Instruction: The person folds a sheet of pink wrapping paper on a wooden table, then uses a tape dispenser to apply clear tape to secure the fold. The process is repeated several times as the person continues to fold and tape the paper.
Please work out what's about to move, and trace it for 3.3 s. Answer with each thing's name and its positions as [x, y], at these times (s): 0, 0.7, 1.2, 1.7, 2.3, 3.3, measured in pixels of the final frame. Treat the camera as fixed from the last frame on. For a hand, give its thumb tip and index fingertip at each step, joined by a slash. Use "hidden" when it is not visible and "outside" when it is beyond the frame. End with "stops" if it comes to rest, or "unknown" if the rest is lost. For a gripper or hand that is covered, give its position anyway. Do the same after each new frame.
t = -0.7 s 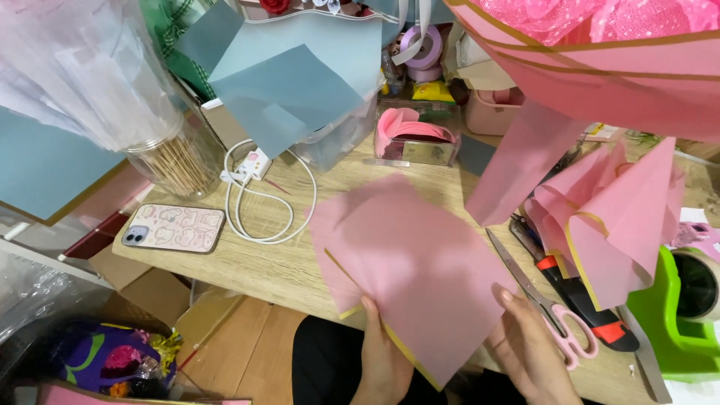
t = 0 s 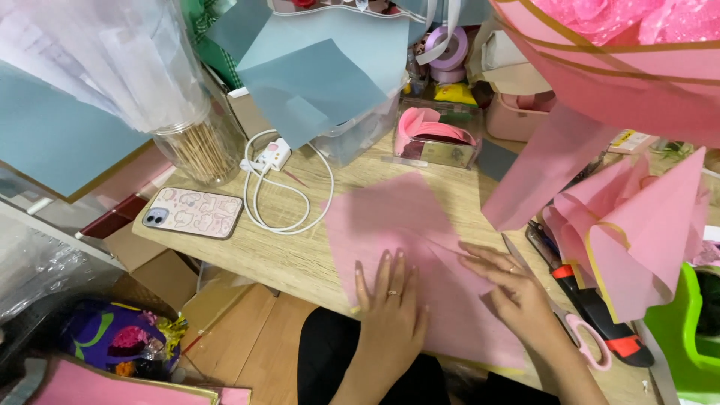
pink wrapping paper sheet with gold edge: [448, 301] [447, 310] [446, 310] [440, 309] [462, 304] [460, 308]
left hand: [426, 305]/[415, 266] [444, 289]/[423, 249] [440, 281]/[419, 239] [445, 292]/[418, 239] [454, 287]/[418, 238] [455, 293]/[422, 238]
right hand: [488, 283]/[457, 261] [482, 316]/[453, 294] [486, 321]/[454, 296] [487, 321]/[453, 296] outside outside

